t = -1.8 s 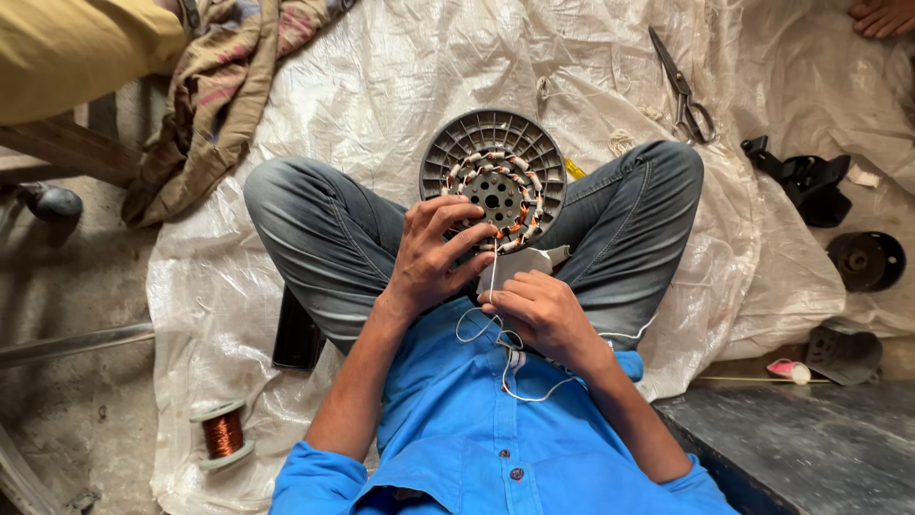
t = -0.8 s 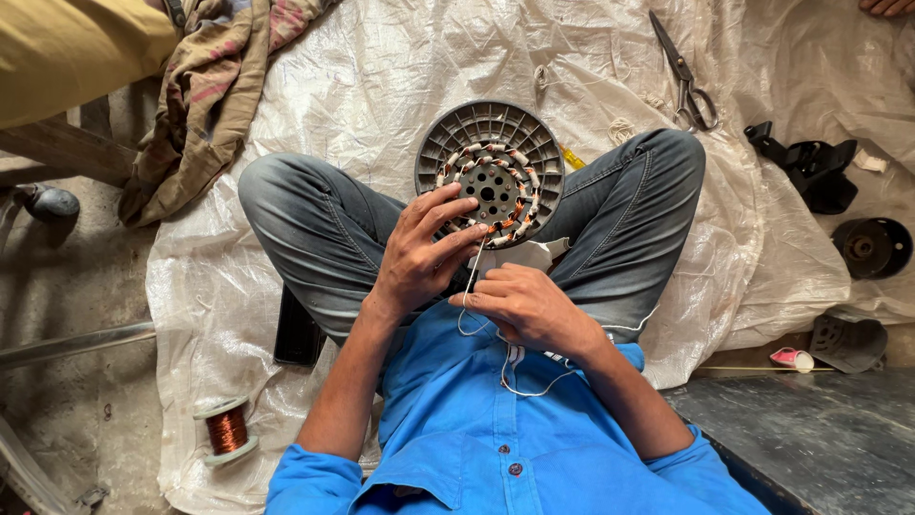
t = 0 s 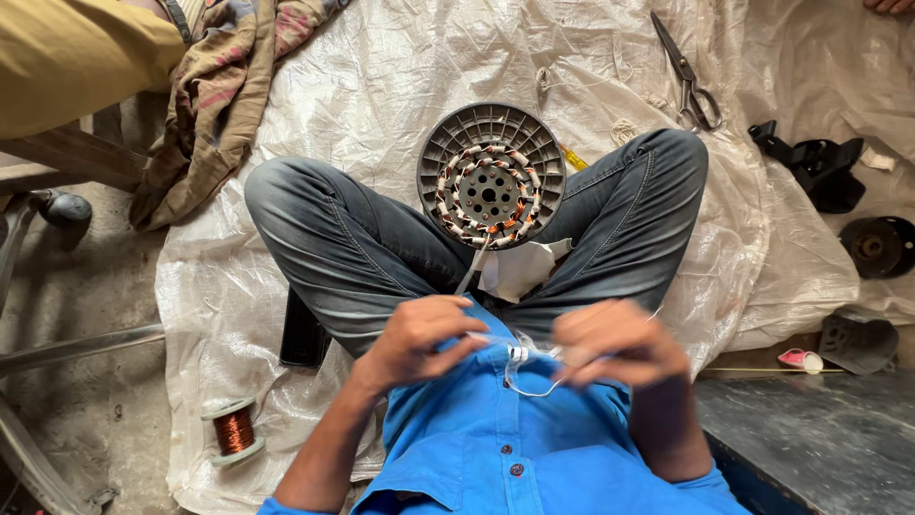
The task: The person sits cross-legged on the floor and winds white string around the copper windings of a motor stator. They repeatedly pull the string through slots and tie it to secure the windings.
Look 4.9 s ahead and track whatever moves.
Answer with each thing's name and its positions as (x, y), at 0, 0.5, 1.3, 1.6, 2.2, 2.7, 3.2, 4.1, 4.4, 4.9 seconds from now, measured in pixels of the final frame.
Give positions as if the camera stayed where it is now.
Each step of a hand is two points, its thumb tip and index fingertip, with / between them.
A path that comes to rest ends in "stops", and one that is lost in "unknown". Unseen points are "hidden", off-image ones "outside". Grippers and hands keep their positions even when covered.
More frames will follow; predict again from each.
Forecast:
white string: (518, 351) (466, 275) (417, 266) (427, 277) (364, 269) (334, 258) (357, 264) (325, 259) (329, 251) (323, 248)
left hand: (485, 344)/(485, 331) (405, 278)/(397, 259) (384, 264)/(368, 240) (410, 283)/(425, 292) (477, 291)/(484, 275) (459, 296)/(440, 255) (429, 306)/(430, 300) (466, 283)/(464, 261) (490, 266)/(488, 250) (486, 246)/(485, 229)
right hand: (588, 387)/(570, 377) (562, 272)/(560, 264) (523, 289)/(524, 278) (523, 284)/(525, 273) (510, 276)/(512, 264) (512, 282)/(516, 268) (558, 241)/(553, 228) (540, 280)/(538, 272) (528, 282)/(517, 258) (526, 243)/(529, 229)

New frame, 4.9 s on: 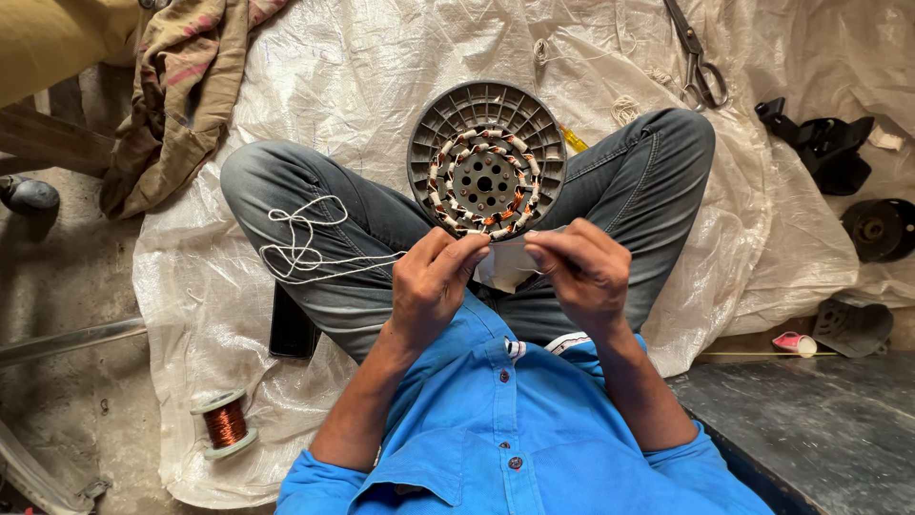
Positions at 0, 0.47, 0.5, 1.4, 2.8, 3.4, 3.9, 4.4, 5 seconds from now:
white string: (312, 255) (308, 249) (308, 250) (310, 253) (373, 266) (393, 267) (398, 276) (470, 234) (527, 234)
left hand: (486, 250)/(485, 233) (484, 239)/(471, 224) (485, 240)/(471, 224) (477, 245)/(469, 236) (520, 297)/(518, 275) (460, 272)/(477, 266) (475, 276)/(490, 281) (461, 266)/(471, 271) (466, 269)/(476, 271)
right hand: (528, 248)/(532, 233) (535, 206)/(545, 204) (534, 204)/(544, 202) (528, 186)/(532, 183) (473, 378)/(443, 370) (631, 231)/(617, 230) (551, 279)/(549, 260) (600, 225)/(613, 199) (668, 208)/(689, 184)

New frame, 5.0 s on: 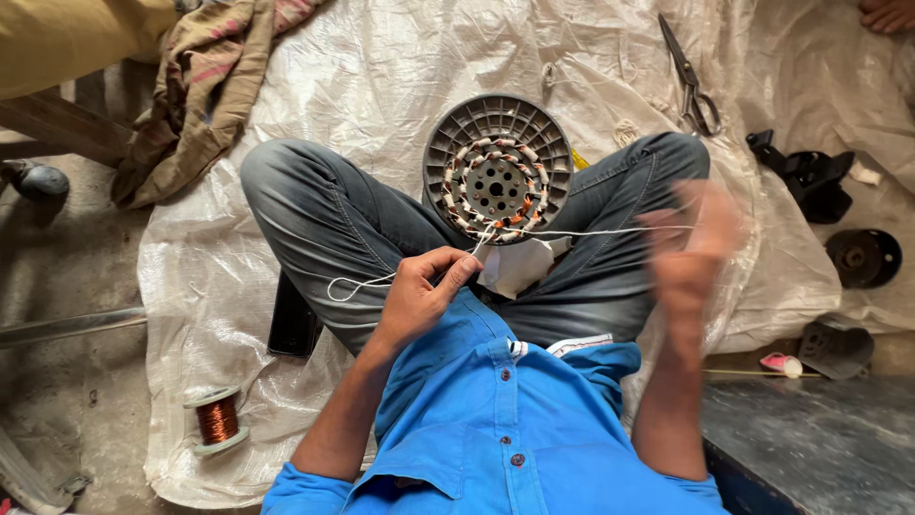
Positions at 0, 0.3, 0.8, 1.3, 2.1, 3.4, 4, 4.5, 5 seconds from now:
white string: (529, 233) (531, 238) (531, 246) (545, 230) (522, 214) (497, 189) (523, 325) (532, 360) (479, 284)
left hand: (471, 264)/(479, 268) (476, 270)/(483, 271) (484, 279)/(488, 277) (475, 264)/(488, 256) (493, 235)/(490, 211) (496, 235)/(497, 206) (494, 246)/(495, 211) (491, 245)/(495, 211) (480, 247)/(493, 215)
right hand: (662, 212)/(680, 192) (608, 256)/(595, 264) (539, 272)/(546, 250) (568, 237)/(572, 221) (511, 246)/(516, 237) (503, 199)/(507, 187) (546, 369)/(545, 360) (490, 270)/(486, 260) (469, 330)/(453, 312)

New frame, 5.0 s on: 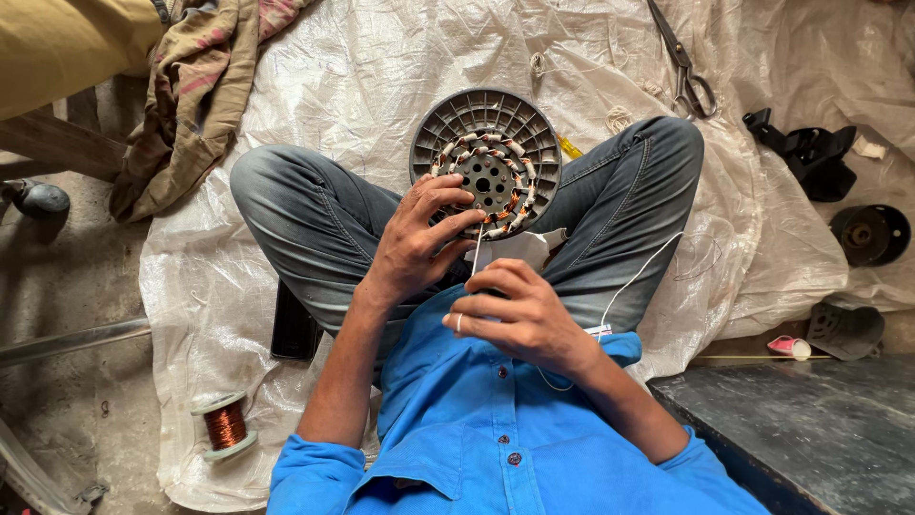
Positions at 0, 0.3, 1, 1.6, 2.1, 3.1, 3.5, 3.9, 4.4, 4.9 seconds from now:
white string: (469, 286) (464, 281) (556, 275) (500, 316) (427, 256) (353, 249) (404, 245) (392, 259) (362, 241) (358, 240)
left hand: (471, 247)/(481, 215) (467, 244)/(481, 214) (468, 289)/(466, 283) (504, 337)/(507, 288) (295, 255)/(268, 231) (505, 277)/(501, 255) (332, 271)/(345, 283) (466, 330)/(473, 284) (496, 258)/(503, 240) (473, 238)/(467, 235)
right hand: (461, 333)/(444, 316) (449, 334)/(436, 321) (676, 266)/(676, 284) (508, 314)/(511, 304) (584, 244)/(586, 232) (522, 267)/(523, 255) (600, 185)/(602, 169) (595, 200)/(583, 191) (518, 265)/(511, 258) (512, 234)/(513, 223)

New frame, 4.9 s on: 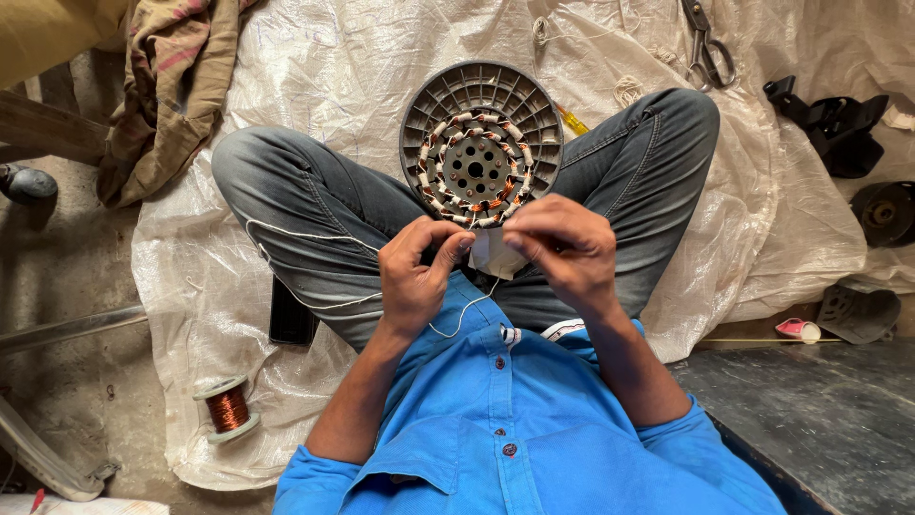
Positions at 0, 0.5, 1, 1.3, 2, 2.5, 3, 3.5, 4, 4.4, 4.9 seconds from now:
white string: (347, 243) (347, 242) (359, 243) (354, 240) (355, 242) (412, 276) (454, 236) (473, 239) (487, 215) (610, 204) (529, 238)
left hand: (469, 240)/(463, 235) (480, 242)/(452, 234) (486, 257)/(477, 252) (468, 243)/(467, 232) (479, 231)/(476, 221) (505, 313)/(516, 271) (454, 271)/(475, 267) (480, 277)/(489, 270) (481, 291)/(489, 281) (467, 286)/(475, 276) (476, 302)/(482, 290)
right hand: (510, 237)/(510, 226) (524, 180)/(527, 173) (522, 174)/(523, 169) (505, 168)/(508, 168) (496, 180)/(498, 169) (470, 357)/(449, 340) (658, 229)/(629, 219) (559, 255)/(557, 239) (608, 198)/(623, 169) (826, 235)/(864, 192) (588, 268)/(584, 253)

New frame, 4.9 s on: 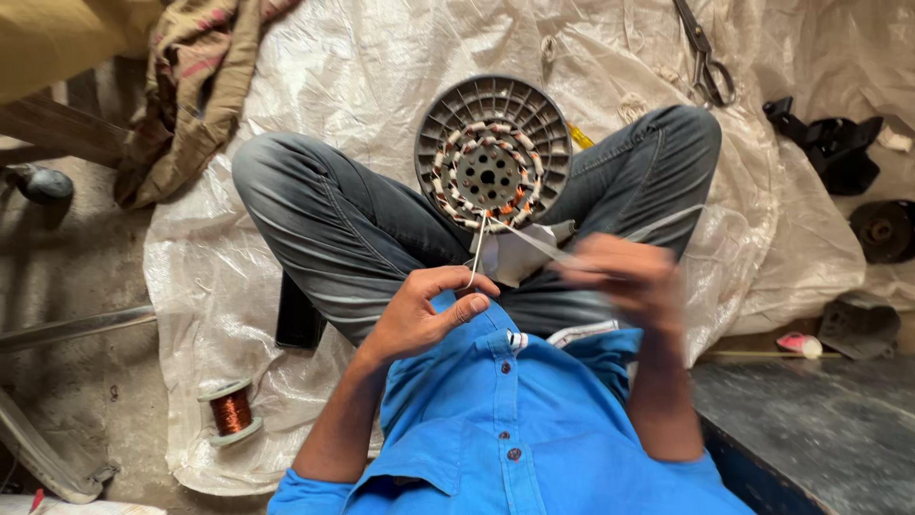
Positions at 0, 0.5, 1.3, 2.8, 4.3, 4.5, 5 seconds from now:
white string: (536, 243) (539, 221) (509, 210) (540, 242) (611, 211) (609, 211) (584, 241)
left hand: (484, 303)/(490, 292) (456, 255)/(477, 248) (485, 242)/(479, 198) (489, 243)/(488, 207) (482, 241)/(483, 211) (481, 240)/(483, 215) (487, 218)/(478, 207)
right hand: (593, 273)/(589, 259) (552, 238)/(551, 227) (496, 245)/(502, 233) (570, 258)/(572, 252) (492, 189)/(494, 184) (481, 173)/(483, 166) (489, 256)/(489, 246)

